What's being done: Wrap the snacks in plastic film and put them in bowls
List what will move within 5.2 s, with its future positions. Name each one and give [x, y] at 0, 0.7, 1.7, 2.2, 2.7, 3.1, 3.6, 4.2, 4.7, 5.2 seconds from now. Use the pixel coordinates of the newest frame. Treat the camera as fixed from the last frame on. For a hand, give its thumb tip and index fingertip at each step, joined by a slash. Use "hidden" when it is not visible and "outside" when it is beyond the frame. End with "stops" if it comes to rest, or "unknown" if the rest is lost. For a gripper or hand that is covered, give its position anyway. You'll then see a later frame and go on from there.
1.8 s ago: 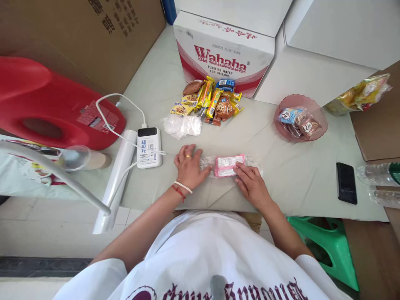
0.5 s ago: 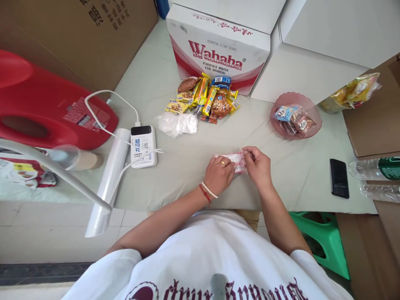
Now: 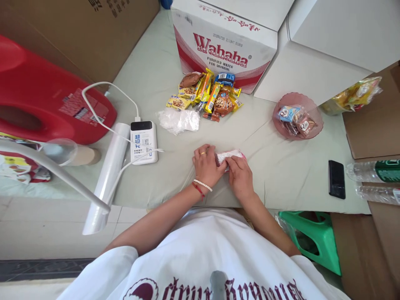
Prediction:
pink snack pack in clear film: [231, 157] [232, 158] [230, 158] [322, 114] [303, 105] stops
clear plastic film sheet: hidden hidden hidden hidden hidden hidden [192, 121] [192, 120] [216, 167] [225, 175]
left hand: [225, 160]/[217, 150] [223, 163]/[224, 156] [225, 164]/[223, 152] [189, 181]/[184, 173] [177, 189]/[180, 185] [166, 192]/[176, 185] [172, 190]/[179, 188] [190, 172]/[195, 171] [214, 167]/[212, 171] [211, 170]/[206, 174]
right hand: [230, 165]/[223, 159] [229, 169]/[222, 161] [219, 180]/[227, 160] [326, 118]/[330, 109] [307, 111]/[312, 115] [266, 100]/[263, 100] [201, 127]/[202, 130] [201, 128]/[201, 129] [219, 170]/[222, 172] [246, 165]/[248, 168]

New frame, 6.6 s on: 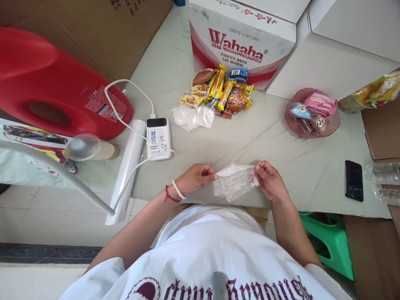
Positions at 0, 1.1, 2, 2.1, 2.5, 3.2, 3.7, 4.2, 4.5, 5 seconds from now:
clear plastic film sheet: [236, 181] [224, 158] [227, 162] [231, 167] [232, 171] [241, 167] [242, 162] [245, 161] [245, 153] [235, 158]
left hand: [221, 177]/[210, 180] [248, 183]/[247, 184] [239, 175]/[232, 181] [227, 175]/[222, 181] [226, 184]/[220, 188] [223, 159]/[218, 155] [206, 138]/[203, 139] [222, 160]/[227, 143] [224, 154]/[220, 136] [221, 157]/[218, 141]
right hand: [255, 166]/[258, 169] [256, 173]/[256, 176] [255, 179]/[254, 184] [257, 181]/[257, 186] [238, 167]/[240, 163] [260, 152]/[261, 156] [272, 155]/[273, 158] [258, 136]/[256, 135] [272, 133]/[272, 128] [238, 98]/[246, 100]

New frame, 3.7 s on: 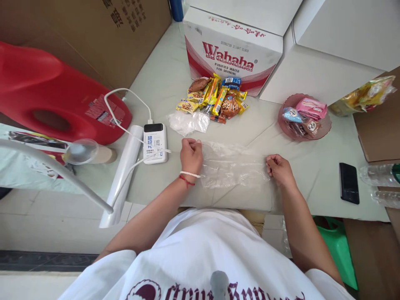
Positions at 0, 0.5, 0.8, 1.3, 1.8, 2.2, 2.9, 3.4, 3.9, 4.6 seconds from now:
clear plastic film sheet: [234, 165] [238, 164] [237, 156] [227, 161] [227, 161] [227, 161] [227, 161] [227, 161] [225, 149] [224, 148]
brown snack pack: [229, 106] [229, 106] [229, 106] [228, 105] [243, 115] [228, 159] [227, 156] stops
left hand: [200, 142]/[197, 143] [216, 163]/[221, 147] [218, 157]/[215, 140] [216, 161]/[213, 145] [216, 166]/[214, 149] [215, 165]/[213, 148] [213, 162]/[211, 146] [203, 191]/[206, 183] [200, 148]/[197, 154] [204, 148]/[199, 142]
right hand: [265, 158]/[267, 161] [251, 140]/[250, 139] [265, 137]/[265, 132] [231, 104]/[239, 106] [237, 125]/[243, 113] [229, 171]/[226, 157] [231, 164]/[222, 150] [243, 191]/[240, 181] [253, 153]/[255, 158] [227, 136]/[226, 136]

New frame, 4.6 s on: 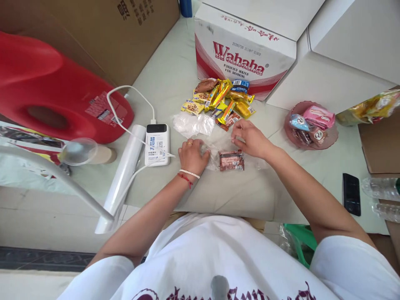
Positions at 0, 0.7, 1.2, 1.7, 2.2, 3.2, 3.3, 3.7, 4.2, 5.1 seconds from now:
clear plastic film sheet: [230, 154] [241, 162] [235, 157] [278, 145] [315, 134] [317, 136] stops
brown snack pack: [231, 161] [237, 161] [234, 157] [275, 145] [315, 134] [317, 136] stops
clear plastic film sheet: hidden hidden hidden [209, 124] [209, 124] [224, 165] [231, 169] [234, 170] [232, 166] [243, 174]
left hand: [208, 151]/[203, 145] [233, 164]/[237, 168] [230, 162]/[225, 147] [245, 185]/[247, 158] [197, 178]/[192, 164] [221, 172]/[222, 168] [227, 173]/[229, 176] [233, 173]/[227, 178] [225, 169]/[220, 174] [249, 180]/[237, 172]
right hand: [234, 141]/[232, 141] [242, 172]/[233, 166] [242, 164]/[234, 160] unknown

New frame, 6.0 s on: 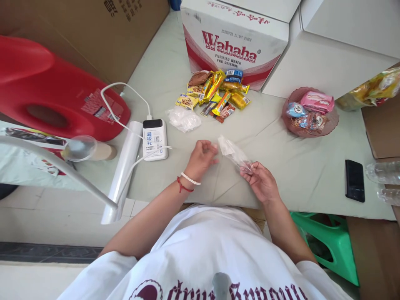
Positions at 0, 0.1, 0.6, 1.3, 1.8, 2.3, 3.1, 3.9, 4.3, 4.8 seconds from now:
clear plastic film sheet: [234, 153] [238, 148] [232, 153] [220, 153] [226, 158] [222, 149] [225, 159] [223, 164] [228, 144] [235, 145]
left hand: [219, 145]/[211, 145] [226, 152]/[215, 148] [230, 154]/[222, 156] [217, 147]/[217, 153] [220, 152]/[225, 146] unknown
right hand: [251, 168]/[252, 170] [251, 167]/[253, 169] [238, 175]/[238, 177] [246, 161]/[248, 161] [241, 151]/[240, 153] [257, 150]/[261, 152] [240, 148]/[242, 150] [227, 132]/[229, 136] [261, 117]/[266, 122] [263, 122]/[265, 125]

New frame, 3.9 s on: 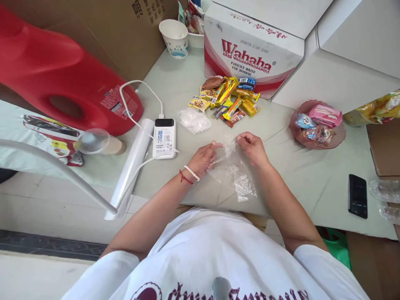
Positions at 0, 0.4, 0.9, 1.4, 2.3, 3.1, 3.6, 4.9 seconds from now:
clear plastic film sheet: [234, 169] [238, 149] [245, 151] [240, 152] [237, 157] [237, 157] [237, 146] [234, 158]
yellow snack pack: [249, 107] [249, 107] [249, 107] [249, 107] [260, 113] [234, 157] stops
left hand: [220, 140]/[225, 149] [215, 149]/[208, 131] [224, 161]/[230, 163] [221, 163]/[216, 168] [218, 183]/[219, 153] [201, 180]/[206, 181] [204, 146]/[204, 138] [222, 153]/[217, 148]
right hand: [237, 137]/[238, 141] [270, 125]/[274, 130] [271, 130]/[273, 133] [254, 151]/[258, 149] [267, 120]/[267, 111] [258, 187]/[253, 183] [262, 133]/[261, 133] [242, 166]/[229, 165]

